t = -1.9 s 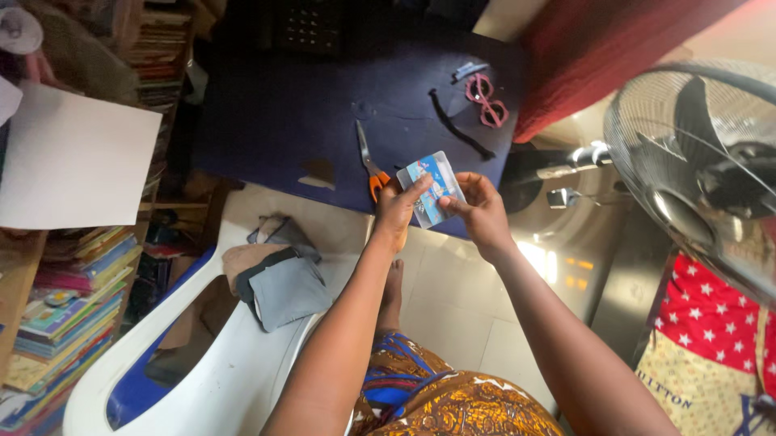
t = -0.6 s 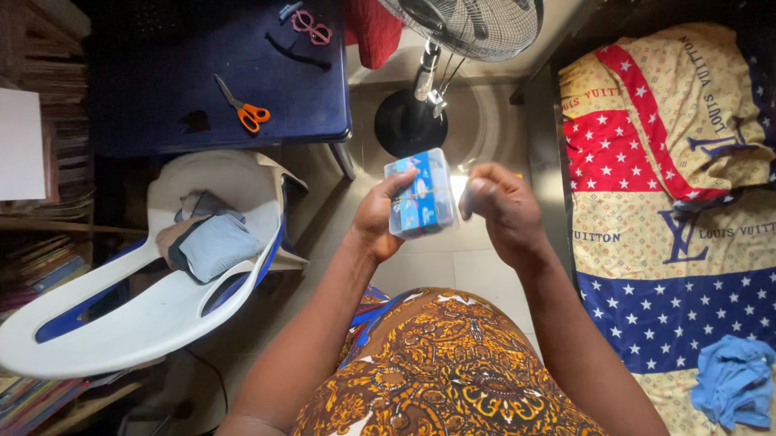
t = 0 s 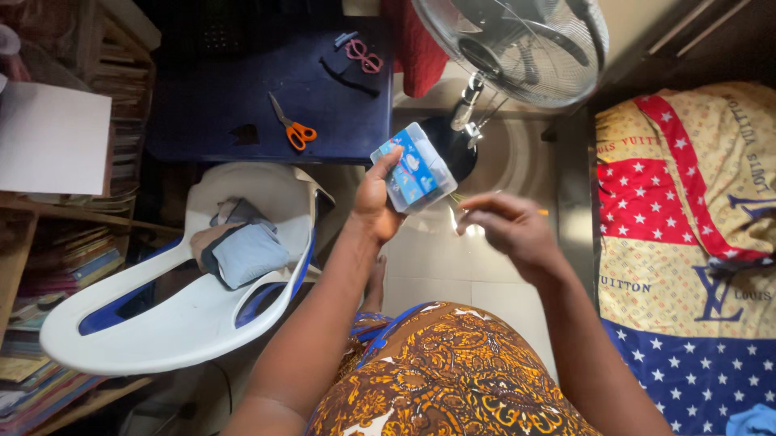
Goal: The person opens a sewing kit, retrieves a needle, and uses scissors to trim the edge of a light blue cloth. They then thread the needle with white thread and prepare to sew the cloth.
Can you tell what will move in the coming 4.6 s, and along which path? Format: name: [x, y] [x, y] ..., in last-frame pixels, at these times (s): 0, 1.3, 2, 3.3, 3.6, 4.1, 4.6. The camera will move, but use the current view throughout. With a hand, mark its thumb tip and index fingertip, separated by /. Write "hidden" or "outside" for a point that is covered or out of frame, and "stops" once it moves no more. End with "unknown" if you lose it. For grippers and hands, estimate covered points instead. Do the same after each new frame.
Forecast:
clear plastic sewing kit box: [413, 168] [323, 137] [320, 122] [340, 126] [327, 117] stops
orange-handled scissors: [291, 126] [291, 126] [291, 126] [291, 126] [291, 126] [281, 122] [256, 135]
thin rubber band: [456, 202] [351, 126] stops
left hand: [396, 151]/[415, 147] [284, 128]/[328, 126] [266, 116]/[318, 101] [327, 132]/[318, 128] [323, 118]/[314, 118] [294, 114]/[276, 134] [280, 127]/[273, 129]
right hand: [474, 217]/[462, 207] [321, 140]/[332, 101] [362, 79]/[360, 71] [361, 130]/[359, 114] [403, 171]/[407, 160] [431, 211]/[438, 206] [429, 227]/[435, 220]

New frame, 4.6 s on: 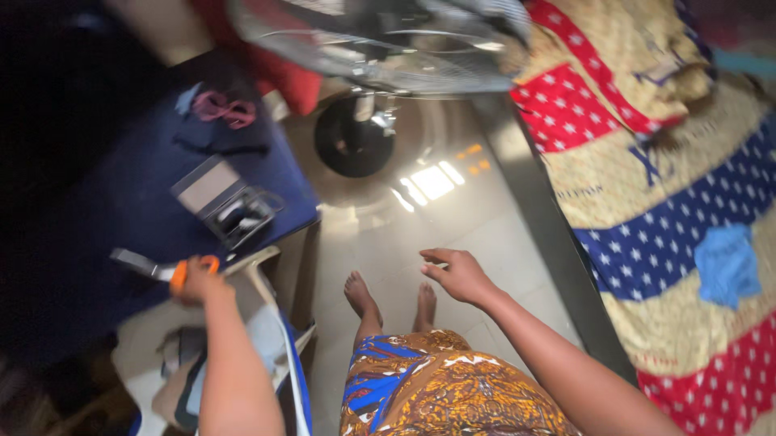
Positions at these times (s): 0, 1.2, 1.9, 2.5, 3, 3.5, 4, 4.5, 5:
orange-handled scissors: [167, 271] [726, 346] [725, 358] outside outside [706, 342] [547, 309] [445, 256] [387, 212]
light blue cloth: [726, 264] [726, 264] [727, 275] outside outside [680, 432] [515, 411] [411, 329] [362, 279]
left hand: [191, 246]/[184, 255] [743, 339]/[723, 337] [745, 250]/[734, 249] outside outside [724, 427]/[735, 416] [534, 402]/[534, 382] [381, 294]/[382, 279] [308, 249]/[312, 239]
right hand: [423, 268]/[421, 252] [729, 360]/[718, 357] [731, 359]/[716, 353] outside outside [760, 408]/[753, 365] [605, 369]/[573, 332] [493, 288]/[460, 274] [438, 234]/[408, 221]

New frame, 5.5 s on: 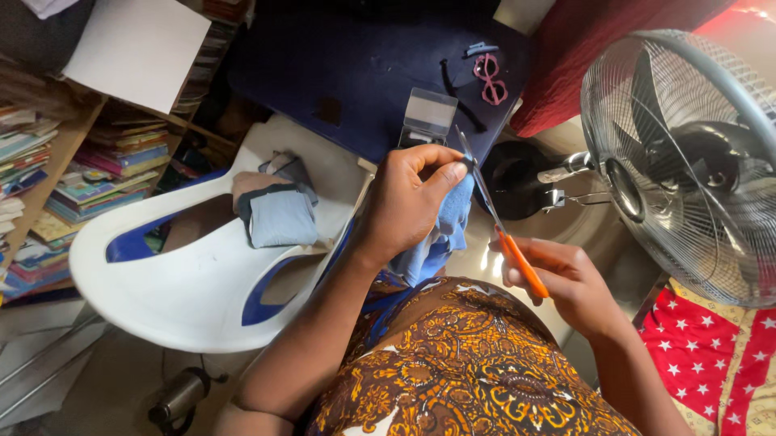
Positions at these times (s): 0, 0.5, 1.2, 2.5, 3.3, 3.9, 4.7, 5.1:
orange-handled scissors: [500, 229] [474, 192] [481, 199] [478, 196] [477, 208] [469, 219] [467, 168] [462, 155]
light blue cloth: [441, 228] [417, 190] [417, 195] [410, 202] [418, 200] [403, 202] [370, 212] [385, 205]
left hand: [463, 166]/[468, 165] [443, 135]/[448, 134] [441, 135]/[449, 141] [428, 144]/[438, 146] [441, 143]/[449, 148] [417, 148]/[427, 148] [365, 161]/[358, 165] [381, 168]/[373, 172]
right hand: [515, 275]/[499, 249] [503, 241]/[473, 229] [498, 243]/[475, 222] [493, 255]/[495, 226] [512, 260]/[477, 245] [485, 263]/[472, 245] [465, 181]/[480, 172] [456, 174]/[461, 178]

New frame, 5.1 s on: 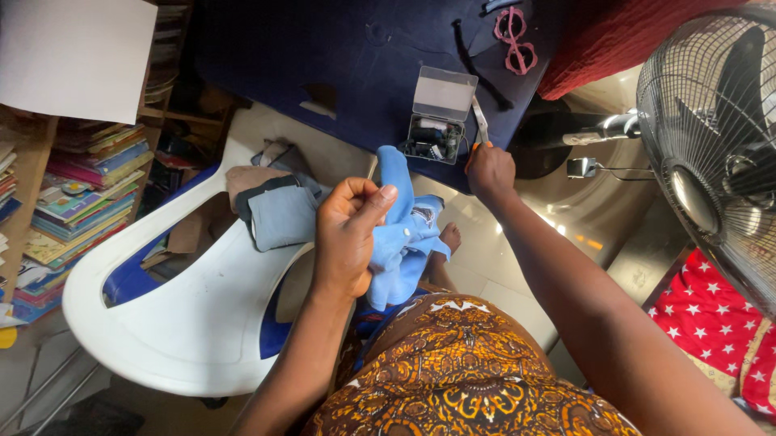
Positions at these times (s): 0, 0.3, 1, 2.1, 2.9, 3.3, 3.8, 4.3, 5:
orange-handled scissors: [481, 133] [489, 154] stops
light blue cloth: [401, 235] [397, 237] [482, 227] [497, 244] [528, 267] [514, 316] [528, 288] [482, 271] [507, 306]
left hand: [393, 190]/[383, 194] [396, 180]/[389, 187] [470, 247]/[446, 254] [498, 267]/[513, 282] [529, 304]/[526, 299] [521, 320]/[525, 331] [533, 299]/[537, 302] [533, 297]/[532, 293] [517, 284]/[528, 288]
right hand: [473, 153]/[479, 156] [445, 206]/[436, 185] [491, 255]/[520, 265] [528, 280]/[539, 268] [562, 258]/[534, 258] [550, 277]/[514, 267] [576, 311]/[593, 300] [551, 282]/[577, 286] [560, 270]/[548, 260]

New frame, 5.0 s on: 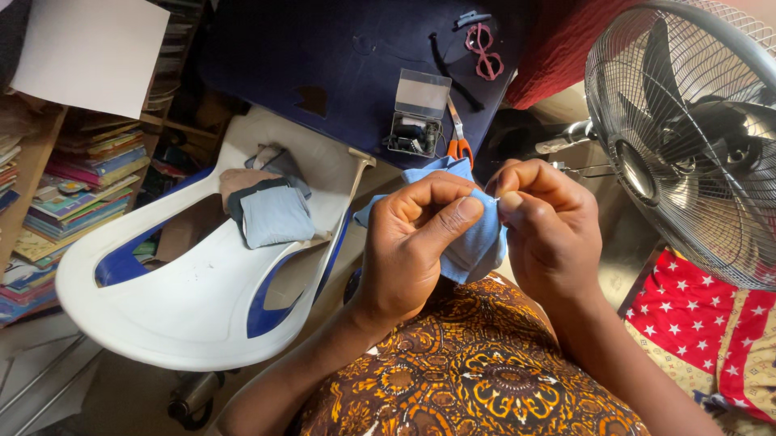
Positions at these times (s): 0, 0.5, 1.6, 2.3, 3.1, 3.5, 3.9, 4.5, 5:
orange-handled scissors: [458, 134] [458, 134] [475, 128] [557, 173] [576, 204] [580, 228] [559, 243] [528, 276] [564, 253]
light blue cloth: [468, 233] [437, 210] [409, 174] [438, 183] [441, 201] [439, 212] [435, 217] [452, 221] [442, 215]
left hand: [473, 204]/[483, 211] [417, 191]/[426, 195] [401, 159]/[409, 162] [434, 157]/[440, 158] [441, 171]/[442, 172] [441, 183]/[443, 183] [434, 189]/[438, 189] [431, 184]/[444, 181] [425, 182]/[439, 176]
right hand: [511, 201]/[502, 196] [510, 153]/[506, 148] [506, 210]/[506, 189] [603, 263]/[608, 218] [614, 270]/[619, 221] [617, 274]/[622, 225] [609, 284]/[602, 242] [559, 301]/[540, 273] [597, 288]/[599, 242]

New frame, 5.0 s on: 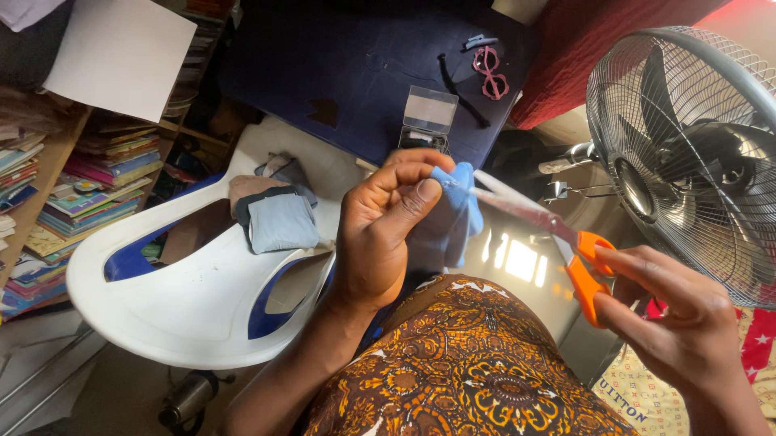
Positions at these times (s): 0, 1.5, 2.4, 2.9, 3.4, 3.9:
orange-handled scissors: [561, 235] [545, 97] [511, 157] [495, 172] [496, 216] [517, 258]
light blue cloth: [449, 216] [457, 238] [447, 228] [438, 222] [439, 211] [446, 211]
left hand: [433, 184]/[446, 179] [444, 216]/[462, 219] [453, 226]/[445, 217] [443, 219]/[432, 219] [439, 213]/[433, 206] [439, 194]/[410, 174]
right hand: [597, 298]/[598, 252] [510, 158]/[508, 129] [494, 208]/[482, 186] [478, 230]/[468, 206] [512, 269]/[508, 239] [554, 320]/[540, 278]

